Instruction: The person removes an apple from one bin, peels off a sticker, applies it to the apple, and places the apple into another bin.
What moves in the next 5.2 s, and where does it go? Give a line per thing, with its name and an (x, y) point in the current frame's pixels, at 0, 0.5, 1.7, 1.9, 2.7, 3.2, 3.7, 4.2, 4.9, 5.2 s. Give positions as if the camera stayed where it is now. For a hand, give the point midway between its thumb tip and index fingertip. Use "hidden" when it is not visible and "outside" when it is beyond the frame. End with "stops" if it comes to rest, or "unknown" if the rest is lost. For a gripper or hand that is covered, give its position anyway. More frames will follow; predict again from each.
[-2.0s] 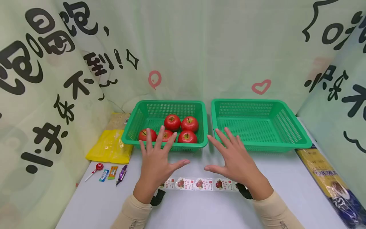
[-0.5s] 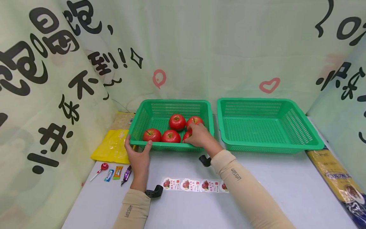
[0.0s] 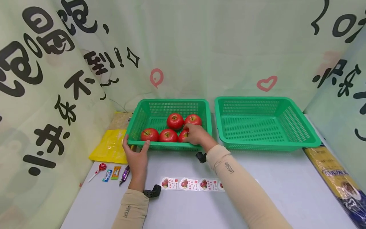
red apple: (186, 137) (185, 133) (215, 156) (217, 159) (212, 161) (210, 162) (208, 163) stops
left hand: (143, 136) (143, 136) (143, 136) (143, 136) (148, 149) (168, 165) stops
right hand: (189, 134) (186, 131) (215, 154) (216, 157) (213, 157) (211, 158) (210, 158) (209, 158) (179, 181) (179, 182)

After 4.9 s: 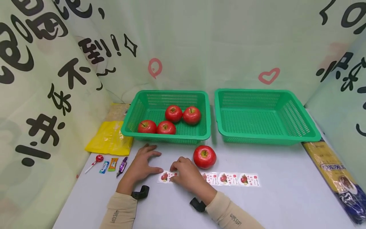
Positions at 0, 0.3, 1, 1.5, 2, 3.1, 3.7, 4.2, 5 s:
white fruit sticker: (167, 177) (167, 177) (167, 177) (167, 177) (167, 177) (168, 176) (200, 181) (202, 173) (203, 167)
right hand: (176, 173) (177, 174) (177, 176) (177, 175) (177, 175) (178, 174) (205, 177) (209, 172) (213, 159)

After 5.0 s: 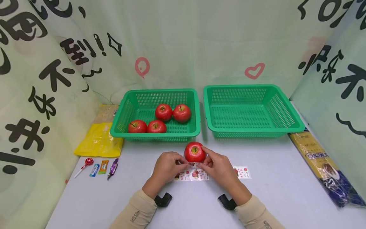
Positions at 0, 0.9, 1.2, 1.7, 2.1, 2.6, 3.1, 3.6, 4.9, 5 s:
red apple: (195, 153) (195, 154) (195, 154) (194, 156) (194, 156) (194, 156) (195, 156) (194, 156) (239, 142) (244, 138)
white fruit sticker: (194, 164) (195, 163) (195, 163) (194, 165) (195, 166) (194, 165) (195, 164) (194, 165) (236, 150) (240, 146)
left hand: (194, 163) (190, 158) (193, 152) (195, 155) (196, 154) (196, 156) (197, 156) (195, 156) (216, 126) (218, 122)
right hand: (205, 156) (206, 156) (206, 156) (205, 156) (204, 157) (205, 159) (204, 159) (204, 160) (242, 140) (246, 135)

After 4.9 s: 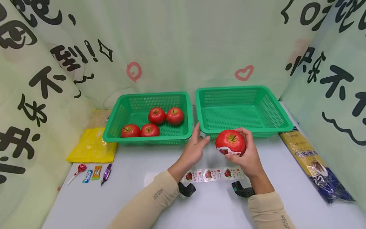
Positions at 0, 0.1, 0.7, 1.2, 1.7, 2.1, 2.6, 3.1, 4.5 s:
red apple: (230, 143) (234, 139) (214, 99) (210, 108) stops
white fruit sticker: (227, 151) (230, 147) (211, 104) (207, 112) stops
left hand: (208, 128) (210, 124) (211, 121) (211, 122) (210, 123) (175, 139) (122, 134) stops
right hand: (233, 141) (237, 135) (216, 97) (214, 107) (214, 96) (210, 137) (208, 150) (202, 145) (172, 116)

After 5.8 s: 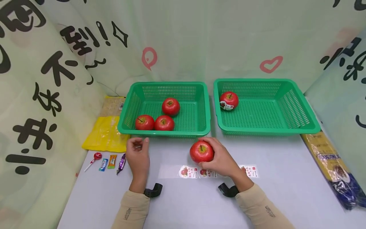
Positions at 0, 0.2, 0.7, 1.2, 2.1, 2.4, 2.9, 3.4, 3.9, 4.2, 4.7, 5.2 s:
white fruit sticker: (188, 172) (188, 172) (188, 172) (188, 172) (188, 172) (187, 176) (187, 178) (186, 176) (200, 177) (197, 168) (200, 162) (199, 161)
sticker backing strip: (208, 172) (208, 172) (208, 172) (208, 172) (208, 172) (208, 172) (209, 181) (208, 178) stops
left hand: (151, 137) (171, 147) (176, 159) (176, 159) (176, 161) (176, 161) (176, 160) (175, 161) (184, 163) (198, 167) (198, 162) (197, 160)
right hand: (204, 150) (204, 149) (203, 148) (207, 150) (196, 175) (196, 176) (195, 178) (196, 178) (207, 175) (207, 168) (209, 156) (207, 154)

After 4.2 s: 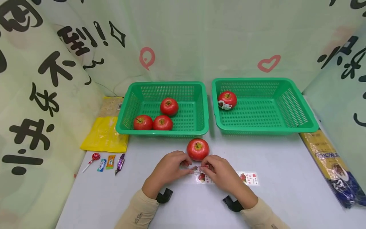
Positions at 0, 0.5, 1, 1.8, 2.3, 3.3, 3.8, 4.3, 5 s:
red apple: (198, 149) (198, 149) (198, 150) (198, 151) (197, 151) (197, 151) (197, 151) (202, 154) (259, 84)
white fruit sticker: (196, 168) (198, 161) (198, 160) (197, 160) (197, 160) (197, 159) (198, 160) (201, 163) (253, 92)
left hand: (197, 167) (196, 162) (196, 159) (197, 150) (199, 148) (200, 151) (198, 152) (201, 153) (230, 118)
right hand: (206, 167) (207, 156) (206, 153) (207, 154) (206, 154) (206, 155) (206, 156) (207, 152) (261, 83)

